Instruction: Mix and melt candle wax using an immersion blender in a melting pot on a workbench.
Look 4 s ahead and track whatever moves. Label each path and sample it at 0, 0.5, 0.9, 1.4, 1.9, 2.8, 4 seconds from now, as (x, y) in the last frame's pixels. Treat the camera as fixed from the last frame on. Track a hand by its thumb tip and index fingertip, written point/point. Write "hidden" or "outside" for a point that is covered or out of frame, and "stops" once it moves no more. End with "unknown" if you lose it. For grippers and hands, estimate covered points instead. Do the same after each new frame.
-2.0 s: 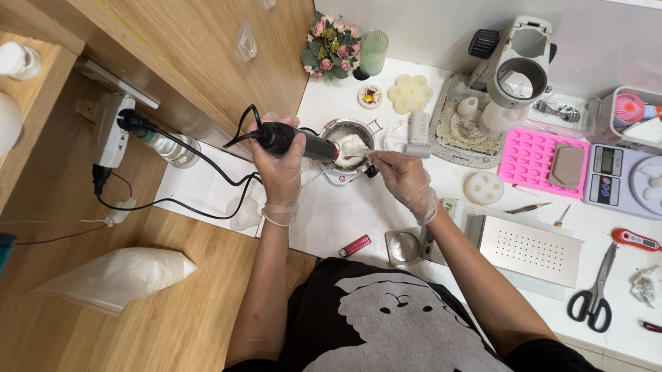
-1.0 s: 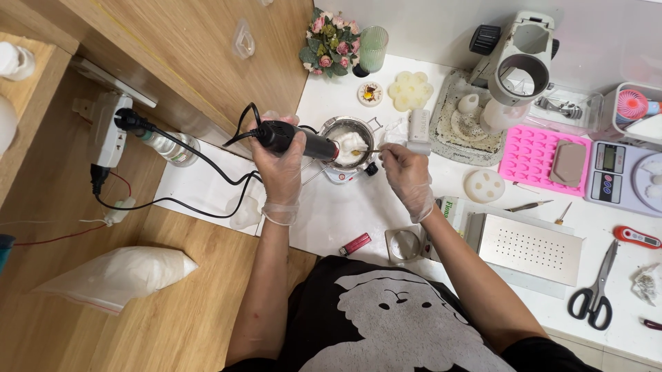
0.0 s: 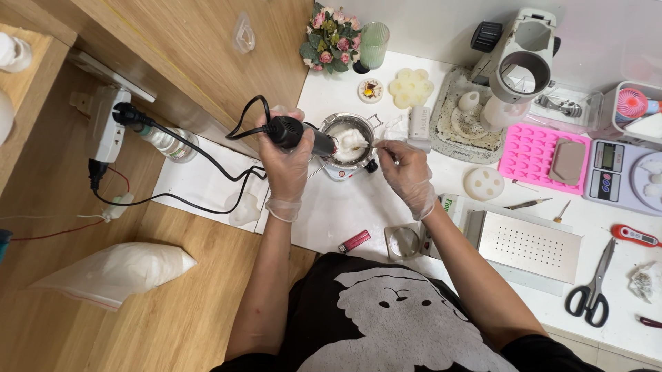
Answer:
black handheld heat gun: (299, 137) (305, 134) (308, 131) (327, 110) (337, 106) (324, 106) (321, 108)
thin gold stirring spoon: (370, 148) (373, 148) (380, 144) (383, 145) (388, 144) (370, 138) (365, 136)
left hand: (311, 134)/(281, 114) (318, 129)/(290, 109) (321, 125)/(294, 106) (344, 108)/(319, 83) (353, 108)/(333, 80) (342, 105)/(316, 74) (339, 107)/(313, 80)
right hand: (382, 151)/(377, 145) (382, 151)/(380, 146) (391, 146)/(391, 142) (395, 148)/(394, 142) (398, 147)/(396, 141) (380, 142)/(376, 136) (375, 142)/(370, 136)

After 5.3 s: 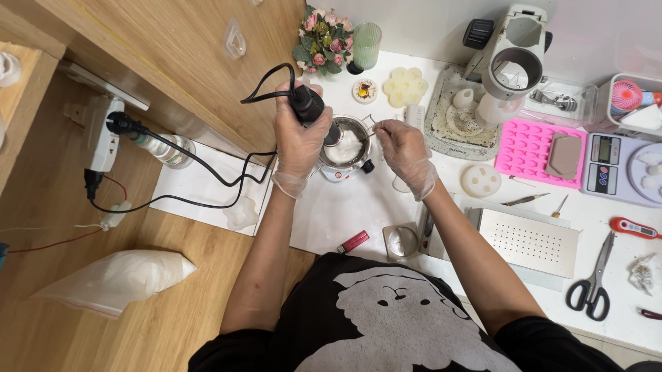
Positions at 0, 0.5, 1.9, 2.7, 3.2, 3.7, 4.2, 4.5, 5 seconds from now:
black handheld heat gun: (312, 112) (311, 113) (306, 115) (304, 116) stops
thin gold stirring spoon: (372, 133) (358, 135) (371, 137) (359, 147) (365, 133) (365, 134) (367, 130) (353, 144) (362, 131)
left hand: (329, 111)/(303, 85) (328, 112)/(302, 86) (324, 114)/(295, 86) (320, 112)/(292, 87) (317, 113)/(289, 88) stops
right hand: (378, 130)/(377, 129) (365, 137)/(361, 132) (376, 130)/(374, 128) (364, 142)/(360, 138) (371, 132)/(368, 131) (369, 133)/(366, 132) (372, 130)/(369, 128) (359, 141)/(356, 139) (367, 130)/(364, 127)

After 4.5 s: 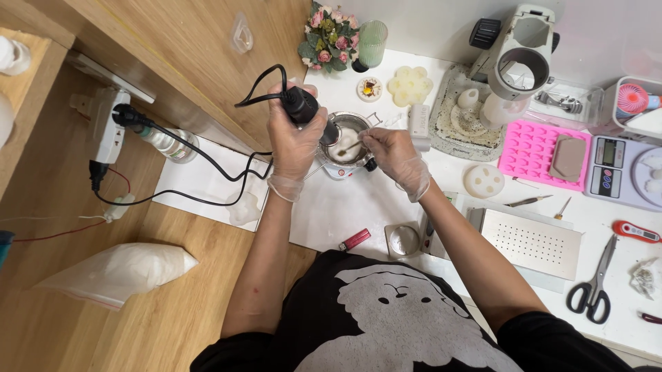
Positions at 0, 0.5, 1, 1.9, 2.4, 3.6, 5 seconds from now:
black handheld heat gun: (308, 115) (306, 114) (306, 115) (305, 116) (305, 116) (306, 118) (296, 120)
thin gold stirring spoon: (358, 143) (368, 130) (360, 128) (369, 129) (359, 128) (358, 130) (346, 128)
left hand: (323, 111)/(297, 85) (322, 110)/(295, 84) (322, 113)/(294, 85) (320, 113)/(293, 85) (320, 112)/(293, 86) (321, 116)/(294, 87) (311, 117)/(283, 91)
right hand: (365, 140)/(361, 138) (373, 129)/(370, 126) (366, 131)/(362, 126) (376, 133)/(371, 129) (369, 133)/(364, 129) (365, 134)/(361, 130) (356, 131)/(352, 126)

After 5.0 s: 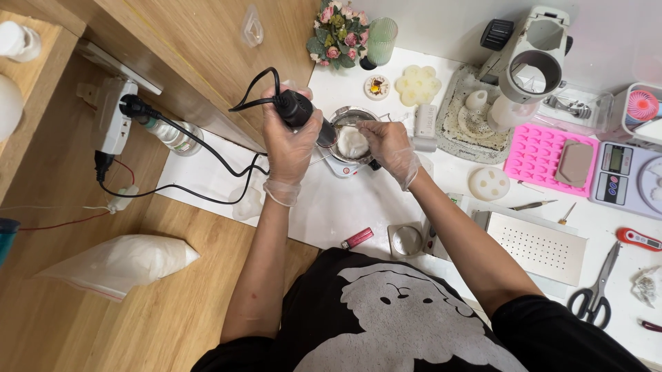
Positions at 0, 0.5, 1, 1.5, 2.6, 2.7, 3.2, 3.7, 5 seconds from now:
black handheld heat gun: (304, 118) (304, 120) (305, 119) (308, 120) (292, 141) stops
thin gold stirring spoon: (353, 126) (383, 126) (376, 129) (369, 136) (387, 128) (386, 133) (378, 137) (372, 143) (368, 145)
left hand: (320, 115)/(292, 88) (319, 117)/(291, 91) (320, 116)/(291, 89) (322, 115)/(294, 89) (285, 132)/(255, 124) stops
right hand: (364, 130)/(359, 124) (392, 122)/(391, 119) (387, 121)/(385, 119) (377, 131)/(374, 129) (400, 131)/(396, 125) (396, 133)/(394, 130) (392, 138)/(388, 134) (383, 143)/(379, 139) (383, 142)/(377, 140)

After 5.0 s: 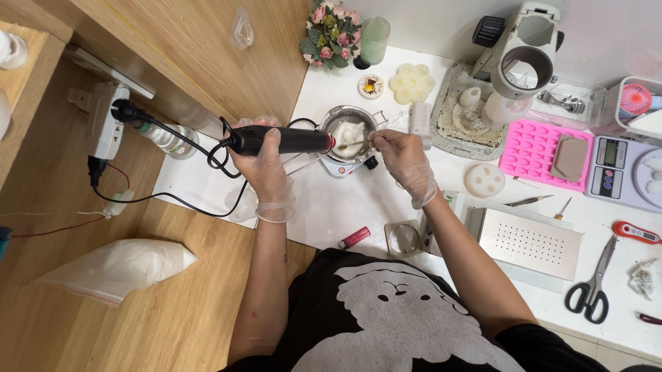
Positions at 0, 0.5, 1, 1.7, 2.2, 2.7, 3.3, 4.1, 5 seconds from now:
black handheld heat gun: (283, 141) (284, 141) (283, 142) (283, 142) (283, 141) (282, 141) (280, 141) (270, 143) (273, 143)
thin gold stirring spoon: (361, 143) (377, 132) (376, 127) (377, 124) (371, 135) (375, 123) (377, 130) (345, 131) (377, 139)
left hand: (276, 132)/(246, 124) (276, 132)/(246, 124) (276, 132)/(244, 124) (274, 132)/(244, 125) (275, 132)/(244, 125) (274, 132)/(243, 124) (272, 132)/(241, 124) (261, 133)/(229, 127) (265, 135)/(234, 128)
right hand: (375, 139)/(370, 138) (388, 133)/(385, 130) (386, 130)/(384, 125) (388, 128)/(384, 123) (382, 133)/(380, 130) (385, 129)/(382, 121) (383, 132)/(379, 126) (353, 128)/(349, 126) (385, 132)/(385, 131)

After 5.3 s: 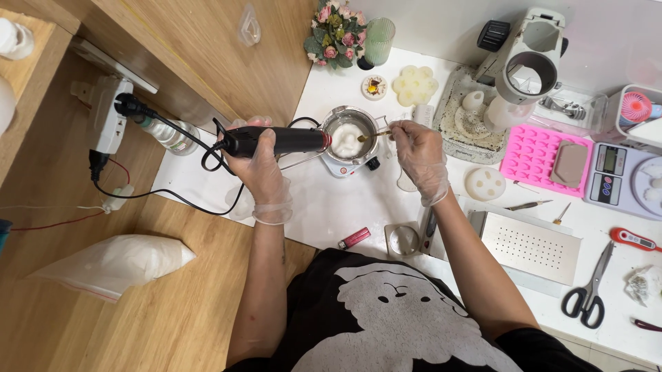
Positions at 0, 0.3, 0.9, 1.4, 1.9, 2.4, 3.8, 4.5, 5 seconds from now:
thin gold stirring spoon: (380, 134) (382, 134) (381, 137) (379, 132) (367, 141) (372, 132) (373, 132) (379, 131) (369, 138)
right hand: (396, 129)/(392, 125) (397, 130)/(393, 126) (394, 134)/(392, 129) (388, 132)/(387, 127) (380, 138)/(376, 135) (385, 134)/(382, 129) (388, 133)/(384, 128) (387, 133)/(385, 130) (384, 138)/(379, 134)

